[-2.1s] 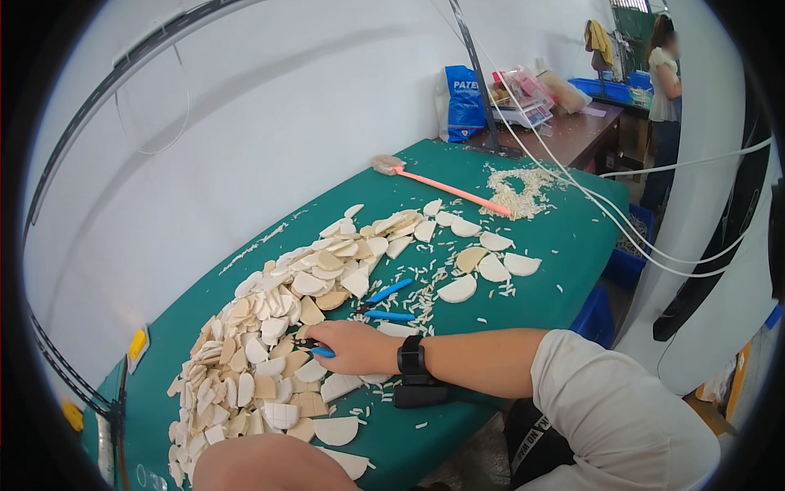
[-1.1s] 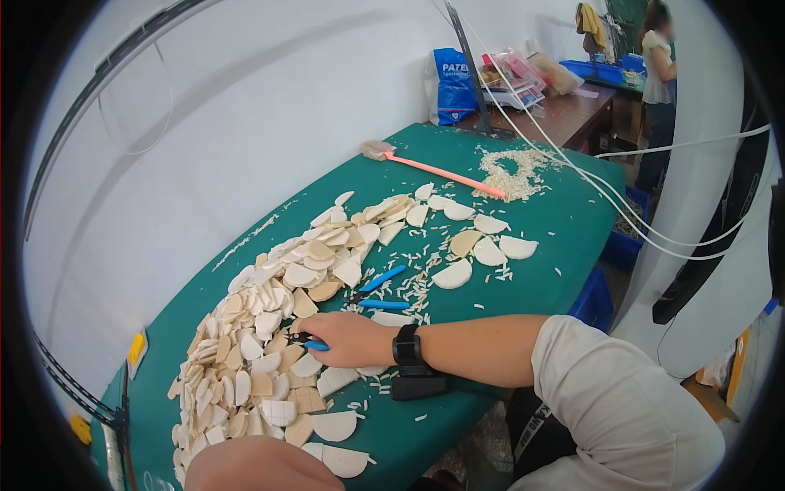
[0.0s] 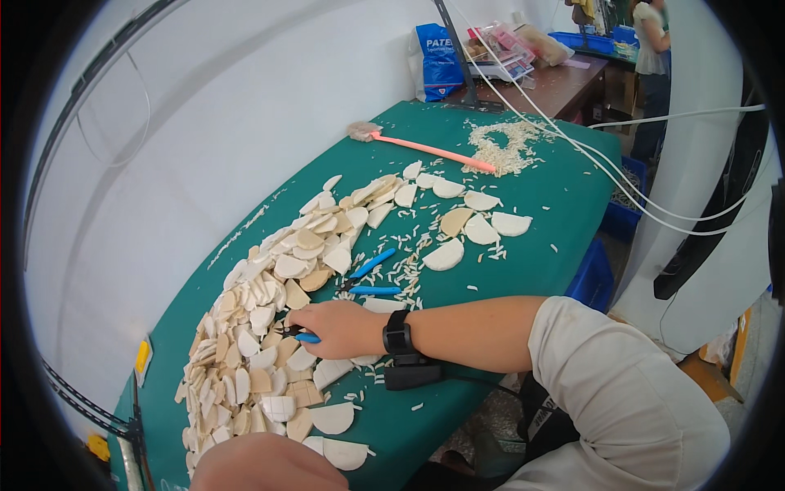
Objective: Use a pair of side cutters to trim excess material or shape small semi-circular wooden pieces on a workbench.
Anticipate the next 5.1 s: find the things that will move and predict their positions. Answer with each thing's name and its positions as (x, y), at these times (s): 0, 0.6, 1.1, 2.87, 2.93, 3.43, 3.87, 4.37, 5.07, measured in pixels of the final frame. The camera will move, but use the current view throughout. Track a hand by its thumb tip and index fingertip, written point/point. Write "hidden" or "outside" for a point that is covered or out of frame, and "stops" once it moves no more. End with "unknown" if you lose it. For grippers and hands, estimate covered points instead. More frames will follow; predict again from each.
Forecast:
blue-handled side cutters: (302, 335) (302, 333) (305, 323) (322, 270) (325, 270) (332, 263) (328, 274) (316, 309) (311, 303)
left hand: outside outside outside (311, 294)/(315, 309) (313, 293)/(316, 309) (257, 284)/(294, 287) (299, 283)/(317, 278) (288, 299)/(295, 289) (256, 316)/(254, 304)
right hand: (310, 344)/(300, 329) (311, 344)/(300, 328) (304, 335)/(299, 318) (310, 283)/(308, 272) (310, 283)/(308, 270) (316, 277)/(315, 263) (314, 288)/(313, 273) (305, 309)/(304, 291) (302, 312)/(299, 293)

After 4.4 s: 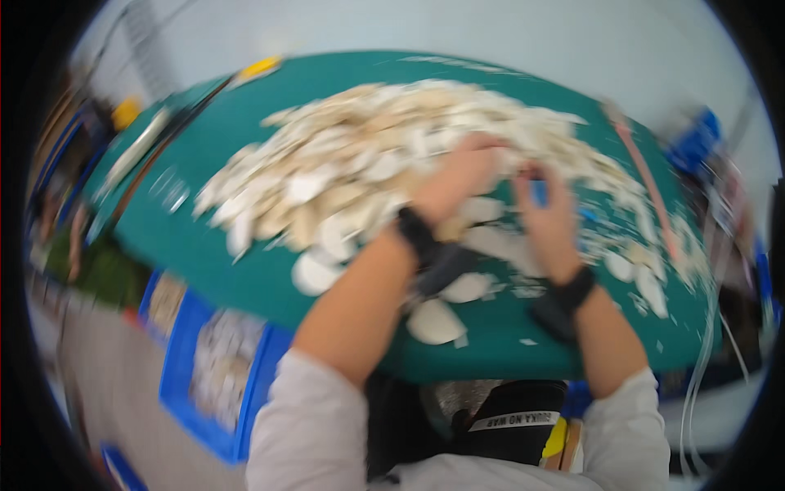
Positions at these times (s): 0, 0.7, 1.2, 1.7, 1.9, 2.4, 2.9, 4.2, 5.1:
blue-handled side cutters: (538, 188) (544, 181) (547, 181) (565, 170) (564, 168) (554, 168) stops
white semicircular wooden piece: hidden (508, 147) (498, 137) (483, 165) (505, 207) (488, 238) (490, 171) (494, 185) hidden
white semicircular wooden piece: (506, 206) (506, 206) (506, 206) (506, 206) (506, 206) (506, 206) (506, 206) (533, 160) (511, 218)
left hand: (523, 155)/(531, 155) (503, 136)/(503, 125) (494, 130)/(500, 133) (526, 133)/(512, 145) (525, 217)/(518, 210) (491, 268)/(486, 254) (506, 198)/(503, 165) (502, 111)/(532, 163) (507, 255)/(498, 219)
right hand: (536, 179)/(544, 167) (533, 179)/(543, 164) (538, 180)/(548, 163) (554, 168)/(563, 163) (557, 168)/(560, 168) (545, 171)/(554, 163) stops

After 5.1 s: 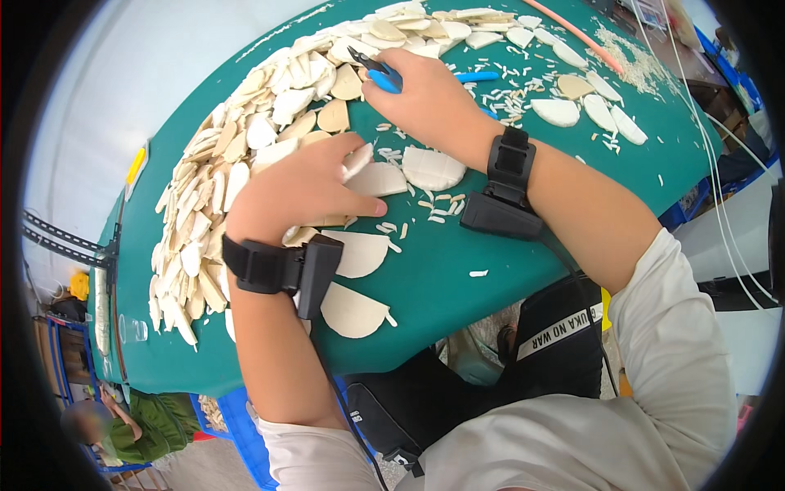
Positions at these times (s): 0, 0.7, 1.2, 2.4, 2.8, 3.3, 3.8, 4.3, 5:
blue-handled side cutters: (379, 74) (383, 72) (364, 83) (392, 63) (390, 63) (348, 102) hidden hidden (305, 333)
white semicircular wooden piece: hidden (274, 158) (286, 157) (297, 166) (297, 164) (262, 164) (316, 59) (404, 81) (369, 70)
white semicircular wooden piece: (357, 162) (260, 105) (284, 136) (300, 146) (302, 141) (269, 131) (343, 52) (425, 86) (394, 73)
white semicircular wooden piece: (378, 180) (306, 84) (303, 107) (322, 94) (325, 93) (280, 84) (363, 52) (450, 87) (422, 75)
left hand: (382, 200)/(357, 167) (290, 97)/(294, 107) (295, 75)/(314, 82) (294, 67)/(356, 105) (288, 67)/(360, 104) (225, 87)/(295, 89) (326, 88)/(329, 30) (417, 120)/(421, 81) (405, 100)/(386, 105)
right hand: (366, 87)/(380, 73) (353, 82)/(369, 60) (336, 100)/(343, 69) (353, 72)/(357, 47) (353, 68)/(351, 46) (364, 108)/(351, 91) (328, 278)/(319, 273) (336, 300)/(319, 295) (338, 309)/(316, 303)

